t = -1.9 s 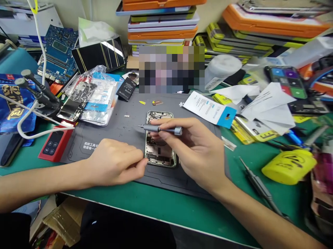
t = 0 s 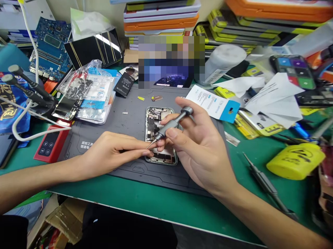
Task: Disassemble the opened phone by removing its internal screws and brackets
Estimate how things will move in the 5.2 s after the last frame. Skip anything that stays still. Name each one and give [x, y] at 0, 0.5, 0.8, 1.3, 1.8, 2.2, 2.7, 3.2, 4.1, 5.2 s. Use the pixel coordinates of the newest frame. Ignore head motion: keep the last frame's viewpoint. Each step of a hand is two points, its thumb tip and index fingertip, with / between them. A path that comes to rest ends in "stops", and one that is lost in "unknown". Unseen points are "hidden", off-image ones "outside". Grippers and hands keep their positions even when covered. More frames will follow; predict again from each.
grey precision screwdriver: [171, 127] [170, 128] [170, 128] [170, 127] [170, 128] [182, 122] [177, 136] [170, 138] [166, 144] [164, 146]
left hand: [147, 154]/[159, 151] [146, 153]/[160, 150] [145, 154]/[161, 151] [145, 156]/[160, 154] [145, 157]/[161, 151] [146, 156]/[152, 150] [147, 160]/[149, 151] stops
right hand: [166, 131]/[175, 103] [167, 130]/[177, 103] [166, 130]/[176, 103] [166, 132]/[175, 105] [165, 132]/[174, 105] [185, 123]/[191, 95] [171, 141]/[188, 111] [164, 149]/[174, 120] [171, 147]/[167, 130] [172, 146]/[161, 131]

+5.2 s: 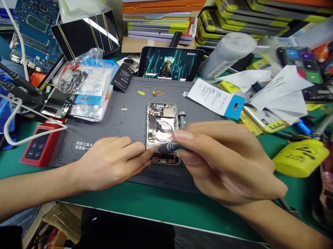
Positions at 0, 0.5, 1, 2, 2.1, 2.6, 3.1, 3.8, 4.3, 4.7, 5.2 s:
grey precision screwdriver: [172, 147] [172, 145] [171, 146] [174, 143] [173, 144] [179, 136] [175, 140] [169, 145] [173, 140] [168, 121] [183, 118]
right hand: [180, 146]/[172, 131] [179, 143]/[166, 134] [180, 144]/[164, 139] [166, 146]/[167, 129] [166, 147]/[170, 130] [170, 145]/[186, 115] unknown

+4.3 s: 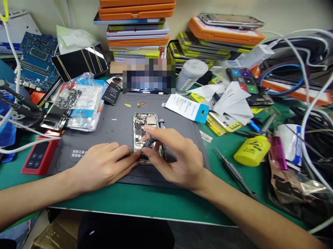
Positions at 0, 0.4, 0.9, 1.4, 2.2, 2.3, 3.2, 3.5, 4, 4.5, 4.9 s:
grey precision screwdriver: [149, 142] [149, 128] [159, 126] [148, 137] [148, 136] [149, 137] [157, 133] [158, 143] [154, 144] [149, 145] [144, 151]
left hand: [136, 162]/[138, 155] [137, 165]/[137, 155] [137, 165]/[137, 156] [137, 163]/[127, 163] [138, 164]/[130, 162] [138, 165]/[131, 162] [139, 166]/[138, 155] [133, 156]/[133, 151] [135, 156]/[132, 153] stops
right hand: [149, 147]/[148, 128] [149, 134]/[147, 124] [161, 123]/[166, 100] [142, 141]/[150, 112] [144, 143]/[149, 114] [145, 143]/[149, 114] [152, 138]/[160, 108] [146, 151]/[159, 124] [144, 154]/[152, 128] [145, 155]/[149, 131] [154, 152]/[140, 139]

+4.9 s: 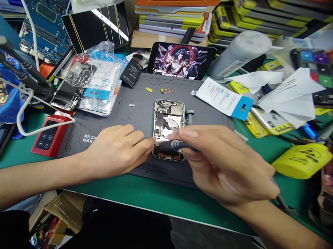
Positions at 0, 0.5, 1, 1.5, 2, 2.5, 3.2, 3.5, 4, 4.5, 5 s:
grey precision screwdriver: [177, 145] [177, 142] [181, 139] [261, 109] [232, 102] [210, 101] [145, 114] [143, 113] [188, 120] [188, 127] [188, 124]
small silver metal bracket: [132, 105] [132, 105] [143, 113] [155, 121] [169, 130] [163, 132] hidden hidden hidden hidden hidden
left hand: [152, 148]/[146, 145] [124, 107]/[122, 101] [124, 102]/[123, 107] [147, 119]/[145, 119] [162, 135]/[156, 132] [153, 144]/[158, 139] [153, 147]/[149, 143] [154, 147]/[151, 141] [154, 149]/[153, 139] stops
right hand: [184, 147]/[185, 128] [185, 141]/[177, 126] [174, 144]/[179, 124] unknown

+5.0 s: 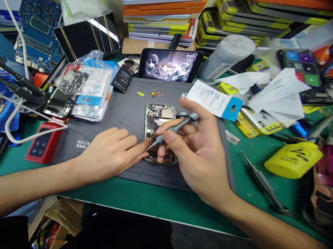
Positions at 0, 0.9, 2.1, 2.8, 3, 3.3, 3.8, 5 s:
grey precision screwdriver: [173, 130] [173, 131] [195, 123] [179, 126] [170, 130] [166, 132] [165, 133] [185, 122]
right hand: [163, 131]/[179, 104] [164, 129]/[178, 104] [172, 126]/[211, 88] [162, 136]/[186, 108] [166, 140]/[183, 108] [167, 135]/[171, 106] [174, 132]/[160, 115] [179, 128]/[206, 82]

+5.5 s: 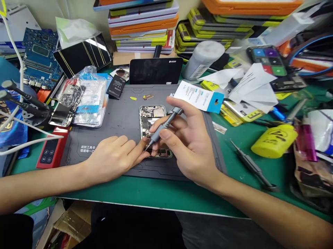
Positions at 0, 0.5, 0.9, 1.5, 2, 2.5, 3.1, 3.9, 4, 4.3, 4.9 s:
grey precision screwdriver: [162, 128] [160, 129] [160, 130] [161, 129] [161, 128] [161, 128] [159, 125] [153, 129] [149, 130] [148, 132] [150, 128]
left hand: [146, 154]/[141, 145] [148, 155]/[140, 147] [151, 161]/[141, 146] [146, 156]/[143, 144] [146, 156]/[143, 143] [147, 157]/[144, 143] [150, 164]/[149, 148] [149, 166]/[147, 149] [149, 166]/[147, 150] [149, 165]/[147, 150] [147, 162]/[146, 147]
right hand: [161, 132]/[164, 102] [159, 133]/[161, 102] [160, 133]/[161, 102] [161, 134]/[165, 102] [161, 133]/[163, 101] [162, 130]/[163, 102] [153, 135]/[162, 107] [151, 139]/[152, 114] [150, 142]/[147, 117] [158, 137]/[147, 117] [162, 128]/[149, 109]

